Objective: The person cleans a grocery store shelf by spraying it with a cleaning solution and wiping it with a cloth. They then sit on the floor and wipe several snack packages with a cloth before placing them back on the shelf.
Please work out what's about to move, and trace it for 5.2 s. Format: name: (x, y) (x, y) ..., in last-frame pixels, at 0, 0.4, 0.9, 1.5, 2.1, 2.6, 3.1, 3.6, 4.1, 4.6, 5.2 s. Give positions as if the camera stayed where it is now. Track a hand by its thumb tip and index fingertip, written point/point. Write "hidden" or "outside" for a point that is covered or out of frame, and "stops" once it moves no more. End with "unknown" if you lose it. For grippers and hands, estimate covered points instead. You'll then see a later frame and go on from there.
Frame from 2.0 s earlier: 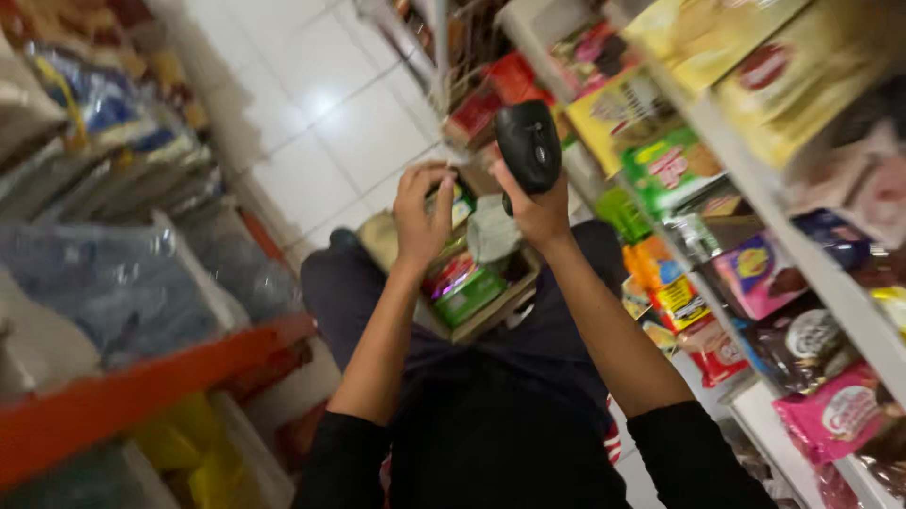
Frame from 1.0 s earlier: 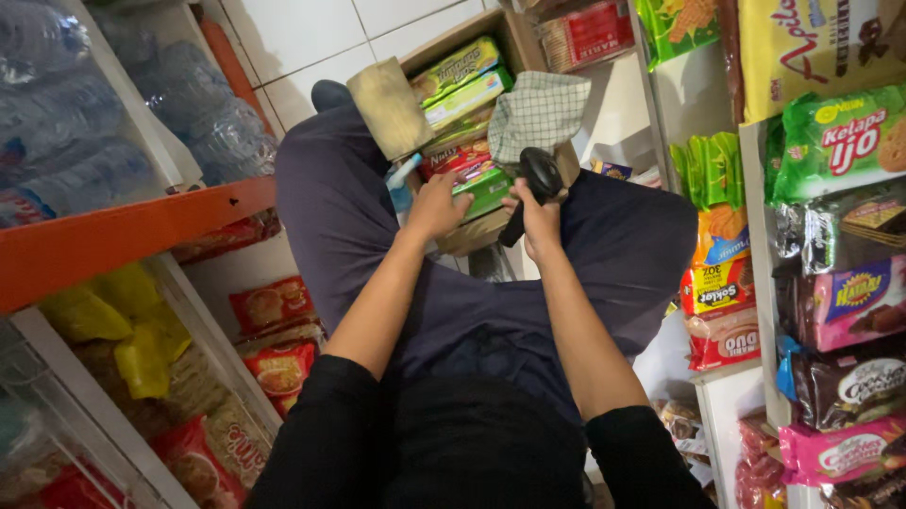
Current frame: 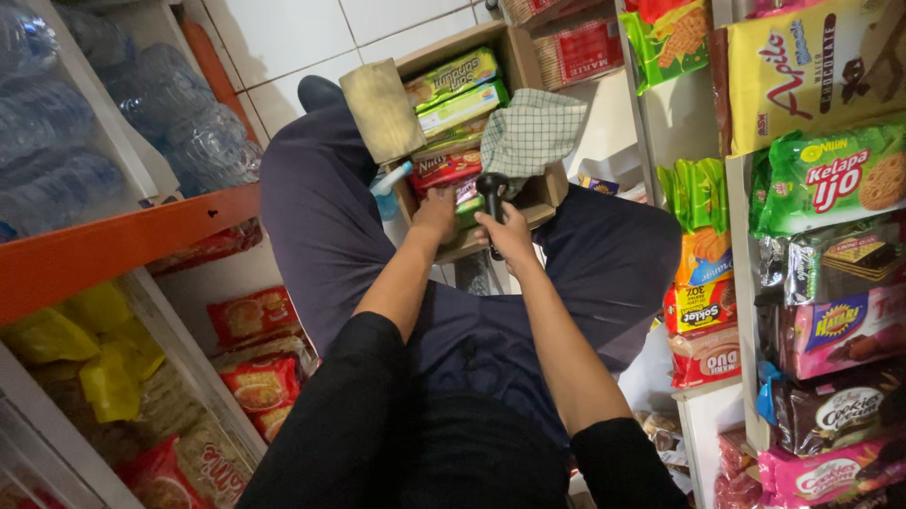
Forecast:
black barcode scanner: (493, 195) (491, 185) (484, 181) (406, 190) (406, 190) (406, 190) (406, 190) (406, 190) (406, 190) (406, 190) hidden
green wafer packet: (467, 206) (469, 209) (442, 179) (412, 137) (303, 131) (337, 118) (365, 118) (380, 144) (376, 127) (362, 124) (378, 144)
beige cloth: (382, 110) (382, 110) (382, 110) (382, 110) (382, 110) (433, 101) (356, 125) (372, 92) (388, 129) (376, 160) (427, 130)
left hand: (453, 220)/(456, 182) (459, 220)/(454, 208) (425, 203)/(412, 199) (407, 172)/(394, 150) (292, 174)/(288, 156) (319, 160)/(316, 142) (347, 162)/(345, 121) (357, 173)/(369, 136) (355, 179)/(348, 112) (352, 173)/(333, 106) (371, 165)/(317, 111)
right hand: (473, 210)/(479, 199) (475, 201)/(498, 185) (468, 184)/(494, 164) (462, 177)/(464, 167) (365, 130)/(368, 120) (444, 117)/(469, 115) (358, 194)/(372, 162) (384, 144)/(363, 101) (405, 180)/(386, 138) (392, 215)/(380, 176) (421, 172)/(417, 144)

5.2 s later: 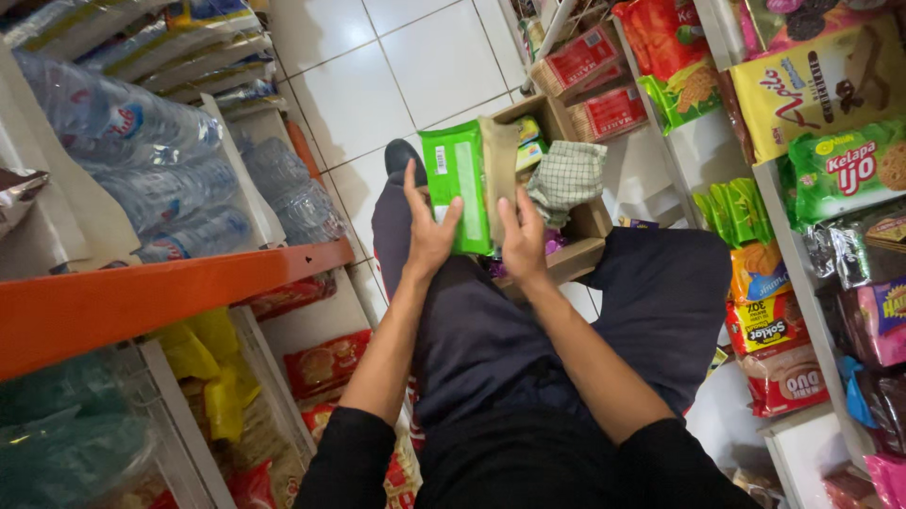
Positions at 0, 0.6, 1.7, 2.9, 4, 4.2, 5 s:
green wafer packet: (457, 188) (444, 204) (415, 203) (470, 202) (451, 184) stops
beige cloth: (500, 170) (456, 161) (456, 175) hidden hidden hidden hidden
checkered cloth: (566, 180) (566, 180) (566, 180) (563, 175) (462, 191) (464, 194) (468, 202)
left hand: (457, 200)/(415, 163) (433, 201)/(451, 188) (393, 198)/(417, 181) (463, 201)/(462, 179) (428, 175)/(442, 156) (429, 174)/(448, 155) (425, 173)/(441, 157)
right hand: (501, 197)/(495, 178) (465, 200)/(468, 160) (441, 192)/(469, 146) (552, 187)/(572, 162) (451, 245)/(458, 208) (454, 247)/(460, 206) (465, 253)/(462, 212)

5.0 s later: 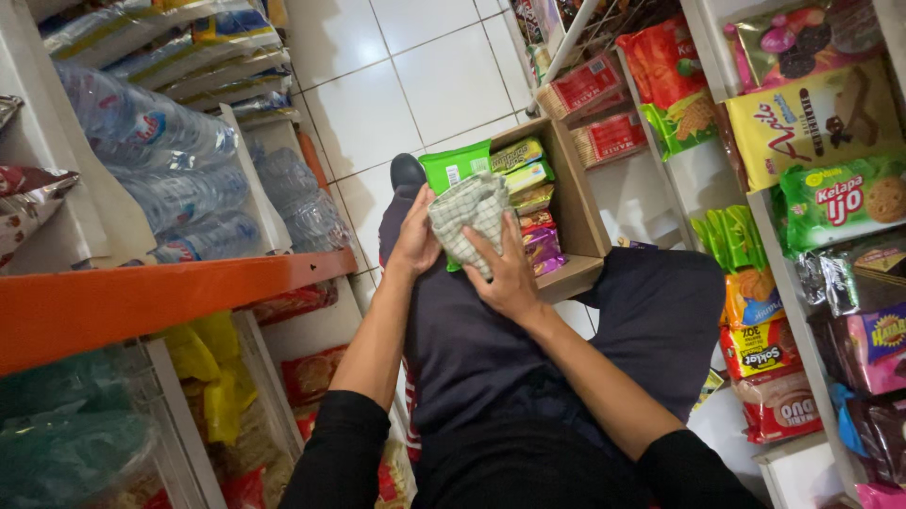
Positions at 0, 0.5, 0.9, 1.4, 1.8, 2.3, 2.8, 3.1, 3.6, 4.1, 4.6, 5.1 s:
green wafer packet: (459, 198) (461, 214) (443, 229) (487, 235) (496, 231) (598, 203) outside hidden hidden hidden hidden hidden
checkered cloth: (471, 219) (481, 174) (458, 233) (554, 211) (576, 190) stops
left hand: (431, 190)/(448, 175) (441, 186)/(447, 173) (436, 183)/(459, 182) (465, 199)/(473, 195) (473, 205)/(476, 195) (565, 271)/(591, 242) (780, 177)/(880, 178) outside unknown
right hand: (467, 268)/(466, 228) (477, 212)/(490, 169) (454, 275)/(463, 237) (564, 215)/(581, 199) (582, 222)/(584, 214) (635, 226)/(614, 192) outside outside unknown

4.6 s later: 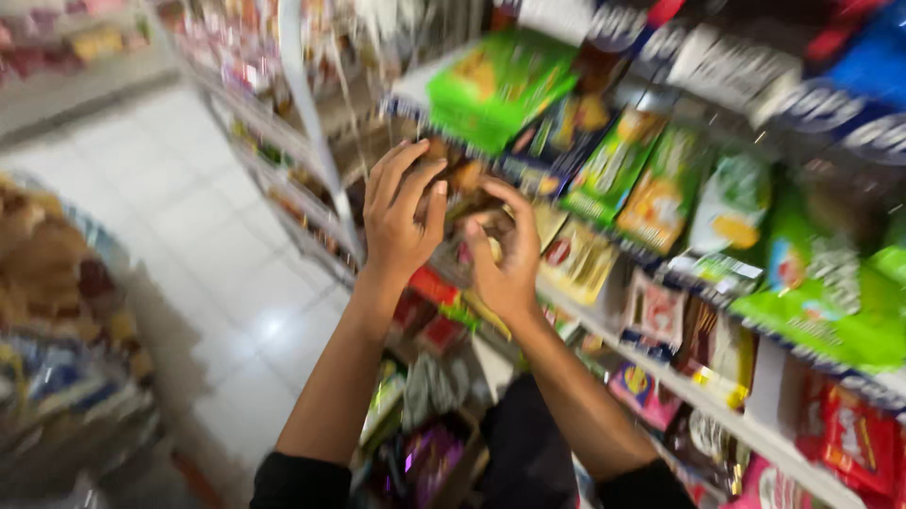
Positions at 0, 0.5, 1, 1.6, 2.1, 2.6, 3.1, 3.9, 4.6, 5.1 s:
beige cloth: (331, 450) (331, 450) (331, 450) (331, 450) (331, 450) (331, 450) (331, 450) (323, 444) (331, 418) (285, 436)
purple Comberry biscuit packet: (429, 461) (429, 461) (429, 461) (429, 461) (429, 457) (425, 449) (404, 444) (278, 469) (289, 459) (288, 458)
left hand: (438, 182)/(439, 163) (387, 441)/(383, 432) (412, 480)/(406, 469) (437, 472)/(417, 443) (423, 467)/(411, 455) (437, 468)/(416, 448) (405, 445)/(397, 446) (271, 486)/(272, 481) (277, 476)/(279, 470) (289, 468)/(282, 460)
right hand: (470, 223)/(489, 183) (414, 395)/(412, 386) (429, 454)/(429, 442) (437, 448)/(437, 434) (437, 450)/(437, 435) (436, 451)/(437, 436) (421, 436)/(422, 415) (324, 457)/(323, 452) (346, 434)/(342, 423) (308, 461)/(286, 444)

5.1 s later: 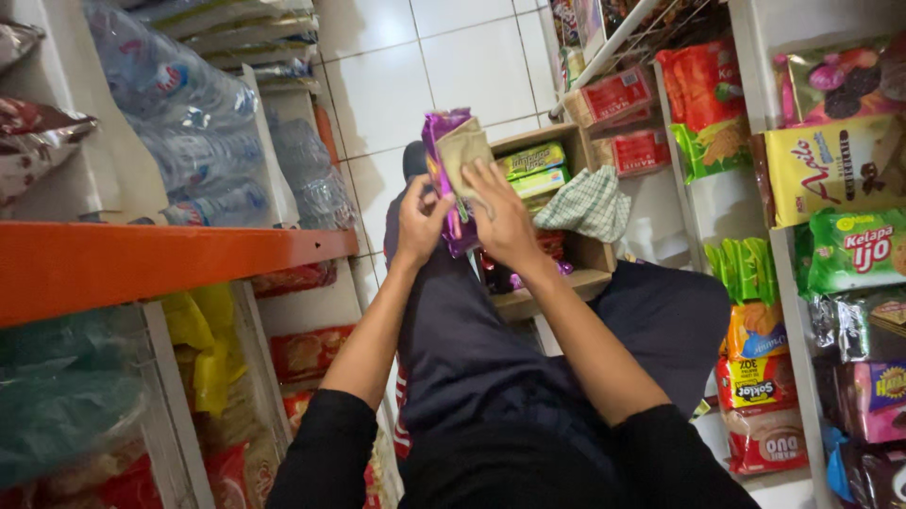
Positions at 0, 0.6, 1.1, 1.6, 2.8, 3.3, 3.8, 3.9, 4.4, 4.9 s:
beige cloth: (466, 158) (476, 198) (513, 186) (505, 235) (516, 190) (461, 240) (465, 222) (455, 244) (500, 192) (497, 255)
purple Comberry biscuit packet: (453, 181) (456, 182) (486, 233) (484, 216) (483, 231) (475, 205) (465, 208) (465, 209) (471, 226) (457, 204)
left hand: (451, 193)/(446, 179) (447, 195)/(440, 165) (477, 248)/(473, 208) (468, 233)/(468, 197) (469, 218)/(483, 200) (448, 205)/(476, 207) (439, 202)/(472, 203) (431, 200)/(466, 201) (461, 216)/(479, 207) (443, 202)/(468, 199)
right hand: (478, 201)/(466, 168) (480, 253)/(469, 220) (505, 241)/(505, 201) (497, 278)/(506, 237) (506, 244)/(524, 202) (479, 288)/(471, 249) (468, 270)/(473, 228) (462, 294)/(461, 252) (498, 249)/(509, 208) (508, 299)/(521, 266)

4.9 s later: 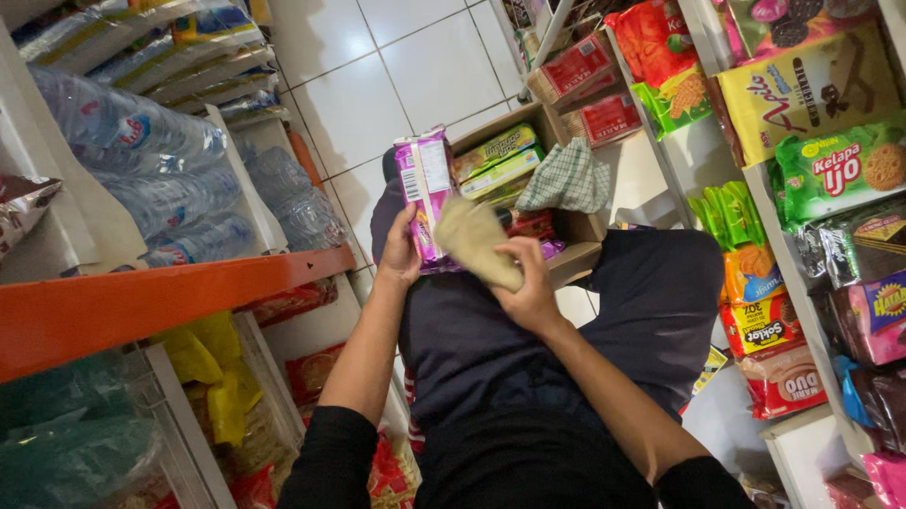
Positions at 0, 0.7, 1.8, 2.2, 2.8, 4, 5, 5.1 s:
beige cloth: (476, 242) (470, 187) (428, 158) stops
checkered cloth: (566, 178) (566, 178) (571, 170) (518, 165) (499, 144) (474, 230) (481, 210) (490, 181)
purple Comberry biscuit packet: (429, 199) (417, 204) (463, 200) (466, 201) (464, 205) (447, 210) (454, 213) (454, 217)
left hand: (413, 200)/(438, 193) (393, 205)/(416, 195) (447, 193)/(462, 184) (442, 188)/(463, 183) (445, 189)/(465, 184) (424, 190)/(442, 176) (433, 190)/(463, 200) (435, 194)/(462, 198)
right hand: (494, 283)/(499, 249) (465, 187)/(472, 180) (560, 186)/(574, 168) (513, 211)/(524, 203) (472, 172)/(488, 138) (459, 272)/(475, 237) (471, 243)/(475, 217) (483, 213)/(494, 189)

